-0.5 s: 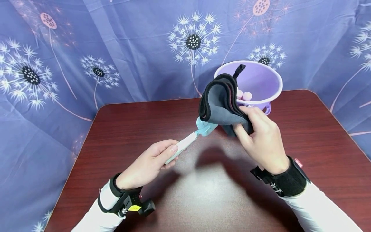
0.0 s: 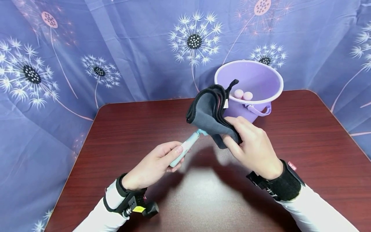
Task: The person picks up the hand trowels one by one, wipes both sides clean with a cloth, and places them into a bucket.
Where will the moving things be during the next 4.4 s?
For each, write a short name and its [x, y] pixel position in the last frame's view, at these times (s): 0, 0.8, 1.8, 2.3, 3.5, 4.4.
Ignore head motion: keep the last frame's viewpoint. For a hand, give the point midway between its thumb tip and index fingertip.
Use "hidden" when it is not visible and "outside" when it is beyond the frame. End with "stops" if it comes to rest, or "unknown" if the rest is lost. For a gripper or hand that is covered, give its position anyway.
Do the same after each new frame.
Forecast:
light blue hand trowel with white handle: [197, 135] [182, 146] [195, 134] [195, 132] [181, 131] [183, 134]
folded gray and pink cloth with black trim: [212, 115] [201, 128] [222, 107] [227, 102] [203, 127] [223, 132]
left hand: [185, 155] [180, 152] [177, 154] [181, 152] [176, 143] [169, 147]
right hand: [227, 128] [221, 134] [243, 115] [246, 112] [222, 129] [243, 117]

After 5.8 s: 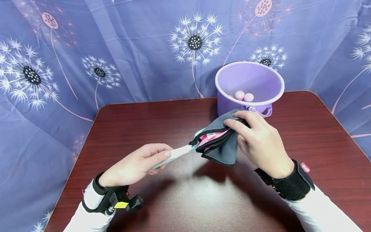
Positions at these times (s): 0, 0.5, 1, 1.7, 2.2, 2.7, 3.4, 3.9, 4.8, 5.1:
light blue hand trowel with white handle: [189, 148] [190, 142] [191, 134] [188, 145] [193, 140] [193, 138] [186, 135] [173, 131] [166, 113] [174, 100]
folded gray and pink cloth with black trim: [219, 140] [209, 148] [207, 152] [209, 138] [214, 126] [221, 120] [225, 115] [227, 112] [211, 130] [209, 135]
left hand: [173, 159] [175, 157] [178, 152] [188, 155] [189, 159] [185, 156] [175, 149] [158, 141] [148, 122] [156, 107]
right hand: [237, 124] [223, 136] [224, 135] [221, 136] [224, 136] [229, 131] [232, 128] [234, 126] [226, 139] [225, 143]

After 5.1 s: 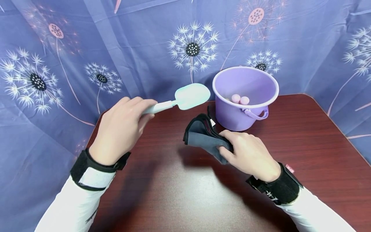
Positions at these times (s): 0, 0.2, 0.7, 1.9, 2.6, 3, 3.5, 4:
light blue hand trowel with white handle: [173, 103] [181, 95] [204, 77] [225, 96] [229, 98] [225, 96] stops
folded gray and pink cloth with black trim: [206, 137] [205, 139] [204, 141] [205, 142] [206, 141] [206, 142] [206, 139] [196, 132]
left hand: [155, 110] [163, 101] [188, 82] [227, 87] [230, 91] [227, 89] [205, 88] [182, 104]
right hand: [222, 144] [221, 146] [220, 148] [222, 148] [223, 149] [222, 148] [222, 146] [212, 137]

